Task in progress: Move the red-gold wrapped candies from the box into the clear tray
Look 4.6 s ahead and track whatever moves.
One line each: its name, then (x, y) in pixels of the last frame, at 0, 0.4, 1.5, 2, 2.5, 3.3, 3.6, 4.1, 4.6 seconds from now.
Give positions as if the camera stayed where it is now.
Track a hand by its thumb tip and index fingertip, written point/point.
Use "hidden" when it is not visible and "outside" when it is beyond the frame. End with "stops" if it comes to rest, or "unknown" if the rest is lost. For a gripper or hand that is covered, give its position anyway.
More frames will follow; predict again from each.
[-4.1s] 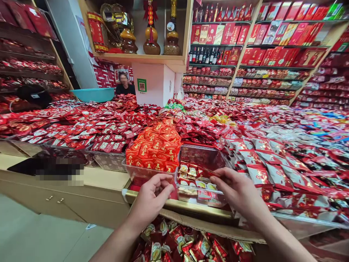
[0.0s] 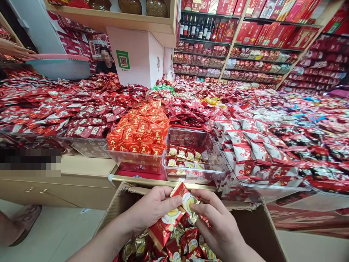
red-gold wrapped candy: (166, 223) (166, 229) (170, 220) (170, 221) (165, 221) (180, 193) (178, 187) (175, 182) hidden
red-gold wrapped candy: (188, 202) (185, 204) (188, 156) hidden hidden hidden hidden hidden hidden
left hand: (185, 197)/(188, 205) (187, 207)/(187, 210) (180, 208)/(181, 207) (178, 210)/(181, 209) (178, 198)/(180, 196) (175, 183)/(176, 176) (170, 181)/(169, 179) (173, 186)/(176, 172) (175, 195)/(179, 192)
right hand: (201, 216)/(191, 210) (190, 213)/(194, 215) (184, 149)/(184, 150) unknown

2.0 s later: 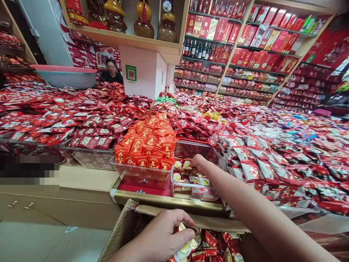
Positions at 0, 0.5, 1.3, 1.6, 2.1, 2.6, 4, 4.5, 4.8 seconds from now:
red-gold wrapped candy: (184, 245) (179, 245) (195, 212) (193, 206) (190, 200) hidden hidden hidden hidden
left hand: (193, 232)/(195, 231) (192, 218)/(193, 216) (190, 201)/(188, 193) (185, 199)/(182, 196) (191, 205)/(190, 189) (190, 215)/(193, 212) outside unknown

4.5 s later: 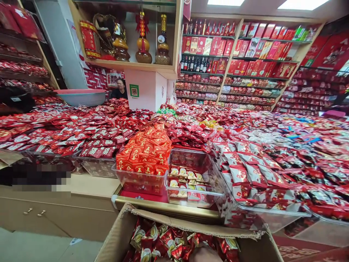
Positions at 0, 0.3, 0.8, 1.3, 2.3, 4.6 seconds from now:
red-gold wrapped candy: hidden hidden (189, 209) (198, 179) hidden hidden

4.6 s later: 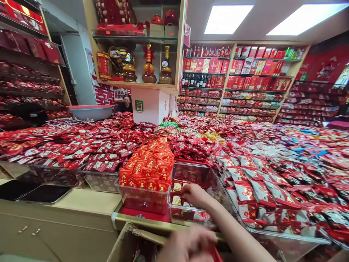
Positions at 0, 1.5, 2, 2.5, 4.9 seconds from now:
left hand: (210, 238)/(214, 231) (202, 179)/(193, 174) unknown

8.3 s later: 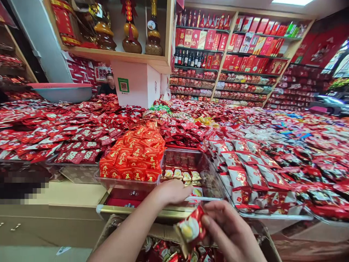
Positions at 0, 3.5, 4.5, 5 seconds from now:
left hand: (194, 187)/(184, 198) (188, 187)/(183, 193) (188, 191)/(182, 194) unknown
right hand: (205, 219)/(201, 215) (189, 170)/(192, 170) unknown

